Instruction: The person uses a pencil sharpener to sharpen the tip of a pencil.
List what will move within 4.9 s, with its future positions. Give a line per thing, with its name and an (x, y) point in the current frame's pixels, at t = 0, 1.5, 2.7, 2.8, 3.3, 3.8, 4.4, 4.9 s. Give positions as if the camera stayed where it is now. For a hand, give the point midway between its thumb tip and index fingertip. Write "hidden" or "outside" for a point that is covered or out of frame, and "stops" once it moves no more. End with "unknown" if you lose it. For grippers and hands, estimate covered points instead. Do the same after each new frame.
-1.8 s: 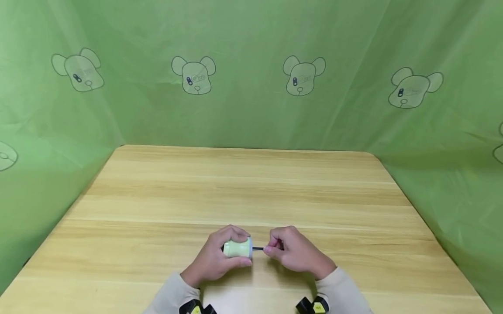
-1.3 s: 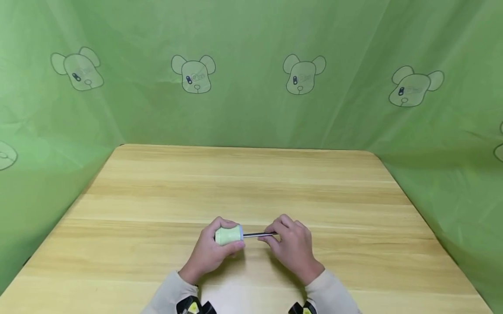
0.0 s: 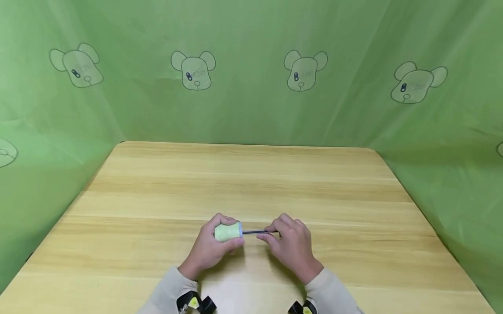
right hand: (274, 233) (273, 236) (277, 242) (276, 238) (275, 236) (275, 237) stops

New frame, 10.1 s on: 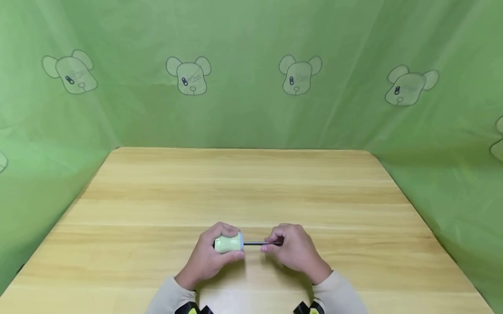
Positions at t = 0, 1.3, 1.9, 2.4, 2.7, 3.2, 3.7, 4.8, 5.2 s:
right hand: (275, 247) (271, 238) (270, 239) (271, 242) (270, 240) (274, 253) (268, 240) stops

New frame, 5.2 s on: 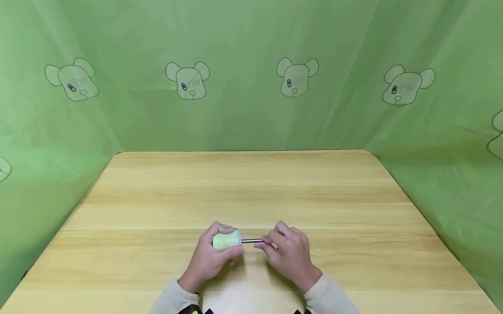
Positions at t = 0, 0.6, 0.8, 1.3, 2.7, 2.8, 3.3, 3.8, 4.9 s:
light green pencil sharpener with blue cap: (227, 241) (231, 242) (227, 240) (229, 245) (233, 251) (232, 247) (225, 240) (231, 247) (229, 247)
black striped pencil: (267, 240) (271, 241) (268, 238) (269, 247) (273, 251) (272, 246) (265, 241) (271, 250) (269, 250)
left hand: (252, 240) (254, 243) (252, 240) (253, 245) (255, 250) (256, 247) (250, 236) (256, 247) (253, 247)
right hand: (271, 242) (271, 245) (269, 241) (269, 251) (274, 252) (273, 249) (269, 243) (271, 251) (272, 254)

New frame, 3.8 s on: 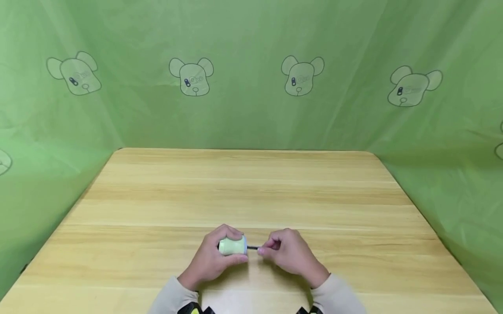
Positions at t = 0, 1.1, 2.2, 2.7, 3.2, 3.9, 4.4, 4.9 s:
light green pencil sharpener with blue cap: (233, 246) (230, 246) (227, 241) (226, 238) (231, 246) (227, 239) (232, 242) (225, 239)
black striped pencil: (273, 249) (271, 250) (268, 245) (267, 234) (271, 248) (267, 240) (273, 237) (267, 240)
left hand: (257, 247) (254, 246) (252, 240) (250, 233) (255, 246) (252, 237) (256, 241) (250, 235)
right hand: (273, 251) (273, 254) (274, 245) (271, 235) (274, 249) (270, 240) stops

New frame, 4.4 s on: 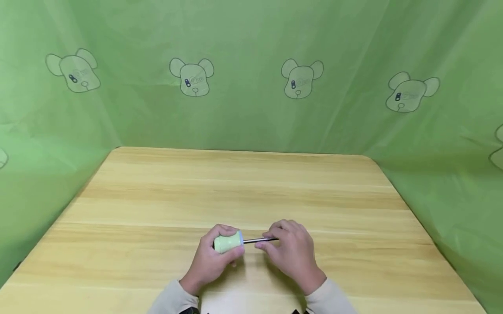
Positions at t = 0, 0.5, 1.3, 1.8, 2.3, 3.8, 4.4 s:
light green pencil sharpener with blue cap: (229, 242) (222, 240) (222, 235) (225, 237) (229, 241) (236, 249) (220, 235)
black striped pencil: (270, 239) (264, 242) (264, 234) (266, 238) (270, 239) (277, 250) (262, 233)
left hand: (253, 242) (247, 236) (247, 233) (249, 238) (253, 243) (260, 251) (243, 227)
right hand: (272, 243) (270, 243) (270, 234) (271, 242) (273, 245) (283, 244) (270, 232)

